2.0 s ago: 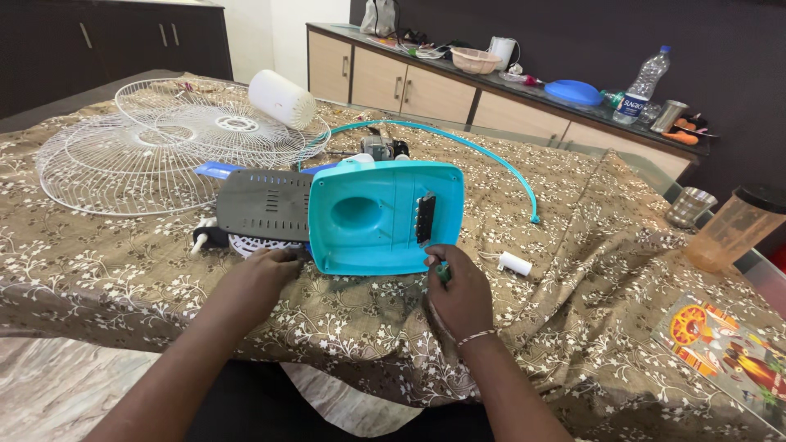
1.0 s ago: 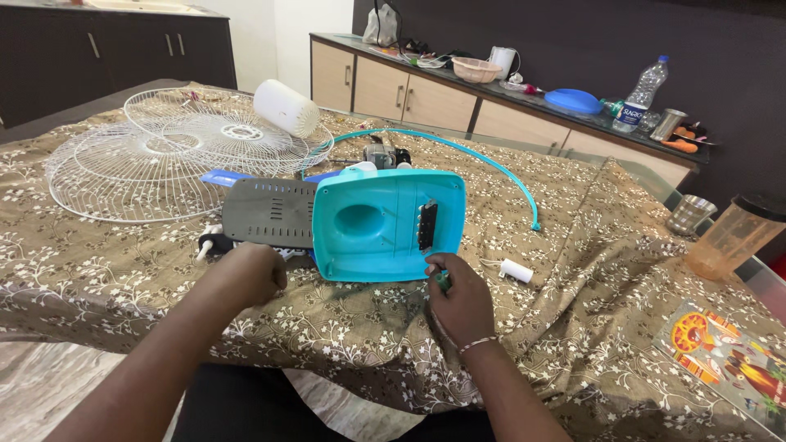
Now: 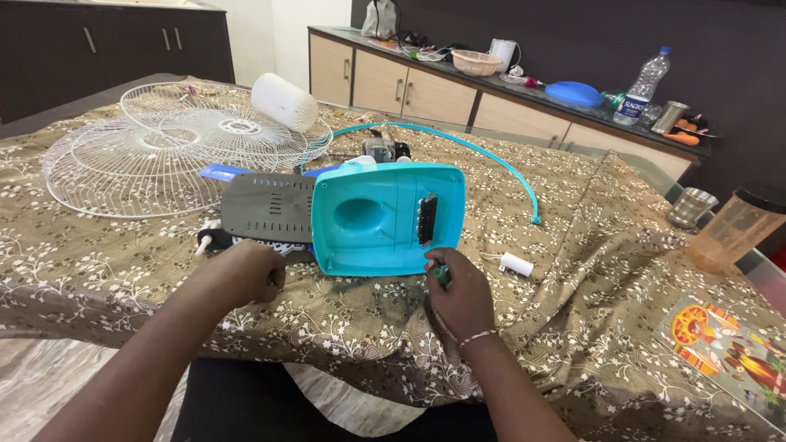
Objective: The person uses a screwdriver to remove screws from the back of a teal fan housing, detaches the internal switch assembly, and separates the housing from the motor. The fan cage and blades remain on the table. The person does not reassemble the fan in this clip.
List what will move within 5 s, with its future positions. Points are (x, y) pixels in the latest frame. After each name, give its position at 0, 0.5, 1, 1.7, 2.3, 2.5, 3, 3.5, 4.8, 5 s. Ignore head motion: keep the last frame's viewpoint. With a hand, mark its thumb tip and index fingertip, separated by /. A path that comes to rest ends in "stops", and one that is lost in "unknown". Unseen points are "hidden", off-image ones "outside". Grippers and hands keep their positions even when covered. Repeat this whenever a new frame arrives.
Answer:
green screwdriver: (442, 274) (442, 275) (438, 278) (439, 278) (448, 271) (446, 262) (445, 209) (445, 210) hidden hidden
left hand: (266, 296)/(271, 291) (202, 254)/(203, 249) (164, 243)/(163, 239) (156, 225)/(160, 231) (228, 204)/(220, 189) (313, 203)/(313, 182) (410, 189)/(417, 137) (418, 191)/(410, 163) (411, 194)/(405, 170) (411, 193)/(404, 172)
right hand: (429, 268)/(429, 256) (427, 266)/(429, 256) (427, 270)/(430, 258) (428, 273)/(429, 259) (432, 257)/(433, 252) (433, 250)/(433, 244) (432, 203)/(442, 189) (427, 199)/(434, 191) (408, 234)/(440, 224) (410, 238)/(432, 231)

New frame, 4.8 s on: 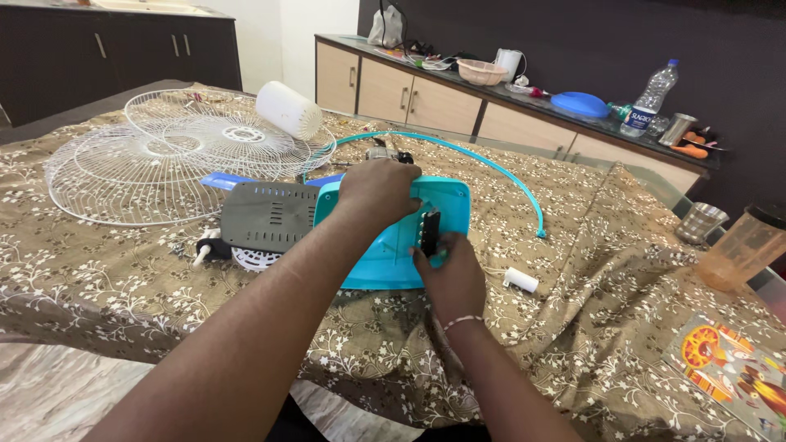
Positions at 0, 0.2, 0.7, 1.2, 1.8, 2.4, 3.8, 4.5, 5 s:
teal fan base housing with stem: (395, 238) (393, 238) (395, 236) (395, 239) (385, 220) (385, 220) (383, 218) (370, 212) (387, 217)
black push-button switch assembly: (430, 232) (429, 231) (428, 234) (440, 238) (439, 237) (415, 245) (403, 236) (390, 221) (409, 233)
left hand: (415, 208)/(410, 183) (416, 208)/(408, 185) (415, 207)/(407, 184) (410, 210)/(404, 185) (437, 262)/(430, 214) (416, 258)/(409, 227) (402, 251)/(395, 219) (390, 233)/(384, 202) (411, 245)/(401, 214)
right hand: (411, 250)/(444, 240) (414, 253)/(436, 246) (413, 258)/(436, 254) (423, 258)/(442, 249) (429, 270)/(447, 244) (415, 272)/(432, 253) (420, 249)/(431, 233) (411, 237)/(431, 226) (427, 246)/(442, 238)

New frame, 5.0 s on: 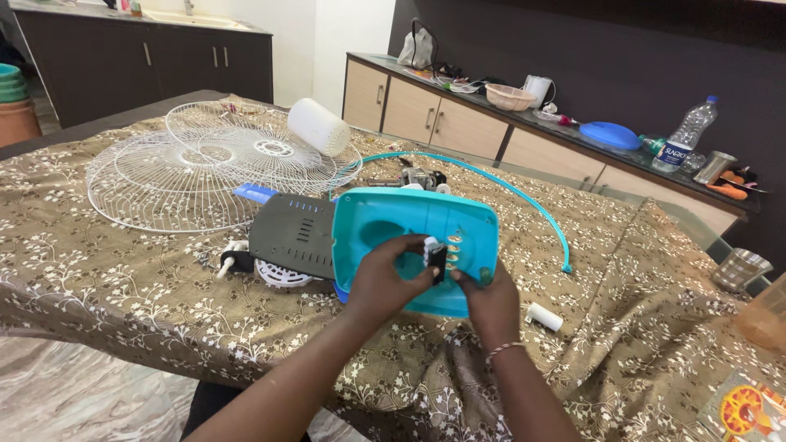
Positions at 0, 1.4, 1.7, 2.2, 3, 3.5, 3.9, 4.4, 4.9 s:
teal fan base housing with stem: (414, 239) (440, 249) (441, 249) (441, 247) (446, 269) stops
green screwdriver: (485, 275) (494, 294) (494, 296) (500, 292) (517, 293) (553, 284) (543, 300) (526, 328) (526, 328)
black push-button switch assembly: (436, 259) (476, 267) stops
left hand: (438, 271)/(429, 239) (471, 267)/(462, 268) (471, 267)/(463, 270) (470, 270)/(460, 267) (479, 258)/(449, 210) (479, 256)/(451, 207) (479, 259)/(450, 201) (478, 256)/(450, 210) (477, 254)/(450, 209)
right hand: (452, 272)/(468, 264) (479, 289)/(494, 272) (480, 289)/(502, 272) (472, 283)/(494, 282) (475, 281)/(509, 277) (537, 281)/(554, 287) (515, 294)/(526, 287) (461, 304)/(465, 288) (569, 306)/(556, 290)

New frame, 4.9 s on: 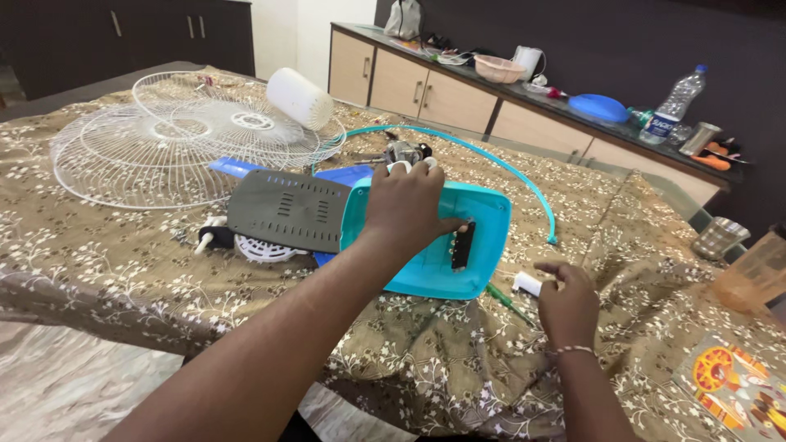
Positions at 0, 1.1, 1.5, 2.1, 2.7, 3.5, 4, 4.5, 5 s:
teal fan base housing with stem: (427, 248) (428, 247) (427, 245) (428, 245) (426, 242) (496, 205) (534, 215) (533, 211) (532, 218)
black push-button switch assembly: (462, 244) (460, 246) (460, 245) (462, 246) (462, 246) (531, 203) (555, 214) (556, 206) (557, 207)
left hand: (459, 228)/(431, 182) (457, 231)/(428, 182) (456, 231)/(429, 183) (442, 222)/(431, 170) (375, 222)/(351, 194) (436, 215)/(426, 207) (505, 258)/(496, 230) (386, 210)/(376, 198) (384, 193)/(371, 188)
right hand: (550, 279)/(538, 264) (534, 285)/(531, 280) (563, 271)/(558, 265) (535, 285)/(542, 269) (515, 272)/(513, 269) (418, 273)/(503, 224) (506, 265)/(523, 246) (515, 244)/(532, 236) (508, 251)/(513, 253)

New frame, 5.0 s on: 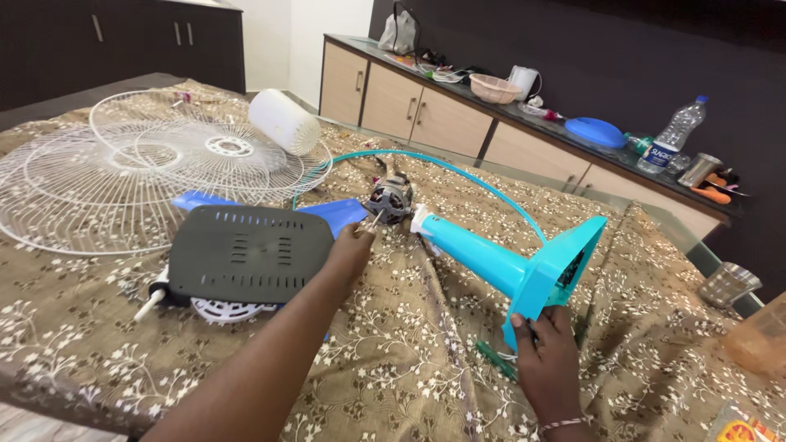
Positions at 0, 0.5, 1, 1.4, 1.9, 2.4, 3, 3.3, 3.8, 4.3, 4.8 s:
teal fan base housing with stem: (542, 279) (545, 279) (547, 275) (561, 265) (573, 267) (577, 273) (577, 273) (577, 273) (577, 273) (583, 263) (592, 261)
metal fan motor: (391, 199) (391, 199) (393, 196) (394, 204) (389, 234) (371, 265) (374, 277) (377, 272) (383, 262) (399, 237) (409, 225)
left hand: (373, 233)/(360, 224) (373, 223)/(378, 235) (382, 215)/(386, 228) (386, 225)/(392, 230) (404, 259)/(410, 264) (406, 291)/(412, 296) (400, 308)/(400, 295) (399, 308)/(400, 298) (411, 302)/(369, 263) (416, 304)/(388, 232) (410, 244)/(397, 228)
right hand: (514, 318)/(519, 318) (520, 325)/(522, 322) (523, 320)/(525, 318) (548, 312)/(551, 305) (588, 318)/(593, 314) (635, 332)/(636, 312) (533, 316)/(534, 317) (515, 327)/(507, 319) (499, 317)/(507, 293) (477, 297)/(489, 255) (485, 280)/(492, 243)

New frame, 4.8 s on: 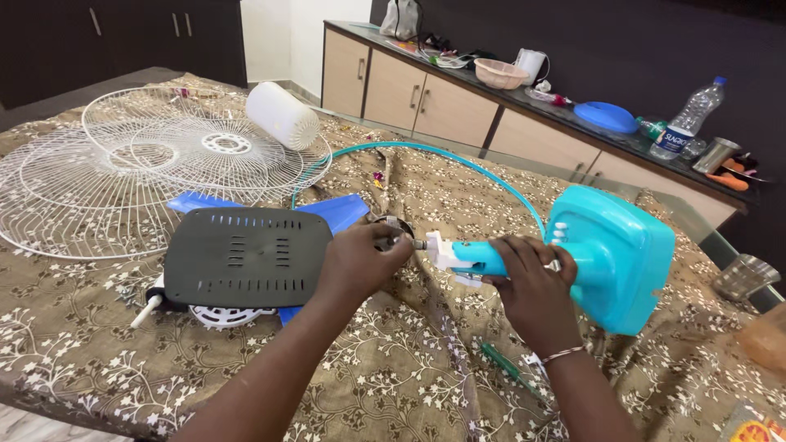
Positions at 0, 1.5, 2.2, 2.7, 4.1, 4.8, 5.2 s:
teal fan base housing with stem: (598, 260) (593, 238) (601, 250) (594, 254) (576, 275) (574, 253) (570, 245)
metal fan motor: (393, 236) (392, 250) (391, 252) (382, 268) (353, 288) stops
left hand: (408, 243)/(395, 227) (394, 207)/(387, 204) (394, 212)/(387, 213) (386, 265)/(387, 252) (454, 334)/(461, 277) (451, 309)/(446, 266) (447, 294)/(444, 261)
right hand: (486, 280)/(493, 242) (474, 243)/(482, 209) (564, 255)/(536, 245) (567, 253)/(547, 248) (552, 290)/(522, 286) (470, 306)/(465, 301) (473, 315)/(490, 296)

